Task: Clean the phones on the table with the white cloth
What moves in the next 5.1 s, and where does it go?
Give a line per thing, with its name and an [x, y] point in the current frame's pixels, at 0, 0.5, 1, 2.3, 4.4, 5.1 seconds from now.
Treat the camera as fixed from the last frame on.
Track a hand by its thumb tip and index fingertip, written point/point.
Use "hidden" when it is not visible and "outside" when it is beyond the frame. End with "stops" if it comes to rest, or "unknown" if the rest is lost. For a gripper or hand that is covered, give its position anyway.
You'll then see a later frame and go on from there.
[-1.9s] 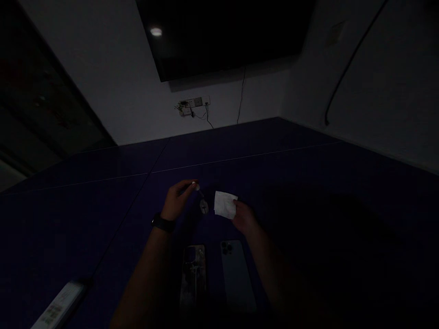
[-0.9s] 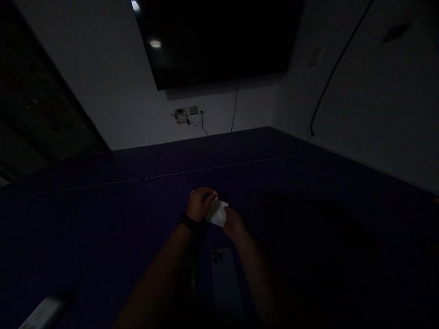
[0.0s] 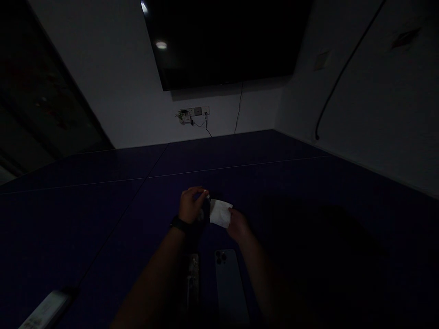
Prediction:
white cloth: [221, 213] [221, 213] [220, 213] [226, 214] [226, 235] [210, 246]
phone case with pale interior: [192, 285] [192, 285] [192, 285] [177, 300] [182, 296] [182, 296]
white dropper cap: [207, 196] [194, 199] [198, 207] stops
left hand: [207, 192]/[206, 193] [194, 195]/[193, 196] [198, 204]/[196, 198] [178, 287]/[188, 271] outside/[169, 253] outside/[184, 250]
right hand: [225, 210]/[222, 207] [225, 210]/[224, 207] [225, 210]/[223, 206] [231, 204]/[228, 202] [227, 230]/[229, 229] unknown

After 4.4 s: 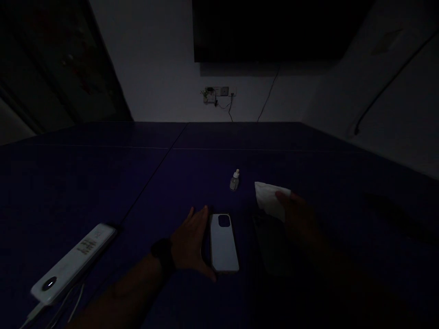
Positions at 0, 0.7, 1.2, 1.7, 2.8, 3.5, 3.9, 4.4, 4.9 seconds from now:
white cloth: [271, 199] [256, 206] [244, 211] [226, 220] [228, 219] [228, 224] [225, 219] [226, 224] [225, 221]
phone case with pale interior: [224, 242] [224, 242] [230, 245] [231, 246] stops
left hand: [217, 285]/[211, 207] [224, 285]/[223, 208] [224, 286]/[220, 208] [226, 285]/[222, 207] [227, 286]/[225, 211] stops

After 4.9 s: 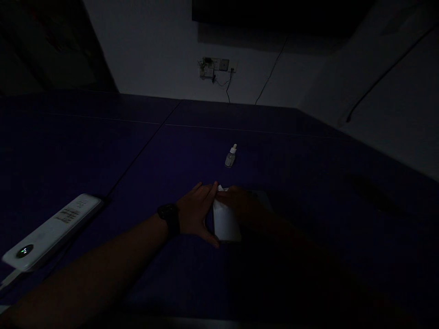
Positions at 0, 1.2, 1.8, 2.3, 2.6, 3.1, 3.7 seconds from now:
white cloth: [220, 195] [225, 211] [225, 205] [226, 213] [225, 210] [226, 202] [229, 206]
right hand: [226, 204]/[215, 204] [228, 222]/[216, 217] [229, 219]/[217, 216] [225, 227]/[217, 223] [227, 224]/[217, 220] [232, 217]/[220, 208] [231, 223]/[218, 217]

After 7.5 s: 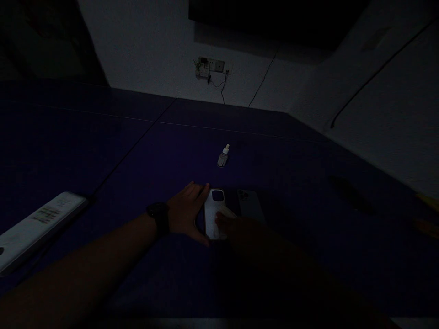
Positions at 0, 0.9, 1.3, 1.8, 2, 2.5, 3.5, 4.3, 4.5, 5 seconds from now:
white cloth: [226, 215] [229, 215] [230, 222] [226, 210] [222, 199] [218, 189] [212, 187] [224, 228] [219, 208] [218, 212]
left hand: [209, 250]/[214, 187] [209, 248]/[213, 185] [208, 251]/[215, 185] [213, 238]/[209, 182] [213, 238]/[209, 181] [212, 235]/[209, 182] [212, 236]/[208, 179] [213, 237]/[210, 184] [214, 235]/[210, 184] [208, 233]/[207, 189]
right hand: [226, 233]/[213, 220] [225, 232]/[217, 218] [219, 244]/[212, 228] [221, 231]/[218, 215] [214, 217]/[212, 204] [208, 202]/[207, 194] [211, 201]/[202, 197] [226, 229]/[217, 229] [227, 216]/[220, 214] [224, 220]/[213, 215]

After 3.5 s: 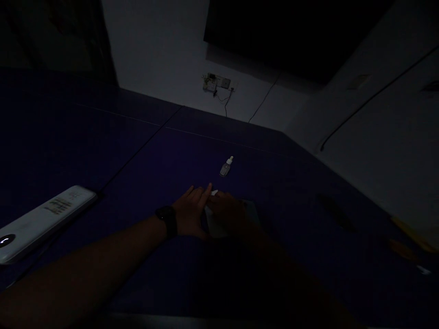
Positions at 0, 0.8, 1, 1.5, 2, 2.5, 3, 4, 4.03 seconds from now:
white cloth: [215, 194] [223, 234] [219, 214] [218, 218] [220, 213] [206, 212] [214, 212] [204, 212] [204, 213]
phone case with pale interior: [217, 217] [216, 214] [215, 212] [212, 215] [214, 214] [208, 217] stops
left hand: [213, 241]/[213, 185] [213, 241]/[214, 191] [214, 240]/[214, 191] [209, 237]/[210, 196] [202, 230]/[197, 201] [199, 241]/[205, 200] [200, 238]/[204, 195] stops
right hand: [213, 207]/[204, 203] [226, 235]/[216, 234] [227, 223]/[220, 221] [223, 227]/[213, 221] [229, 216]/[219, 213] [214, 218]/[205, 211] [220, 219]/[211, 211] [217, 219]/[206, 211] [215, 219]/[204, 210]

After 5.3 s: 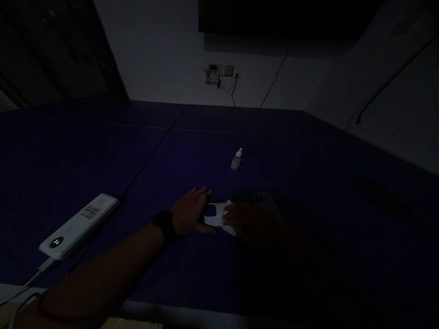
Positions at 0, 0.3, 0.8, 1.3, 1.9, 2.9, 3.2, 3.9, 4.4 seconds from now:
white cloth: [228, 219] [213, 217] [214, 216] [216, 220] [230, 222] [230, 224] [214, 220] [233, 223] [220, 207]
right hand: [232, 230]/[221, 228] [215, 244]/[203, 230] [228, 234]/[208, 231] [221, 231]/[208, 230] [236, 223]/[222, 228] [238, 225]/[224, 229] [220, 231]/[205, 228] [243, 231]/[227, 227] [230, 221]/[215, 209]

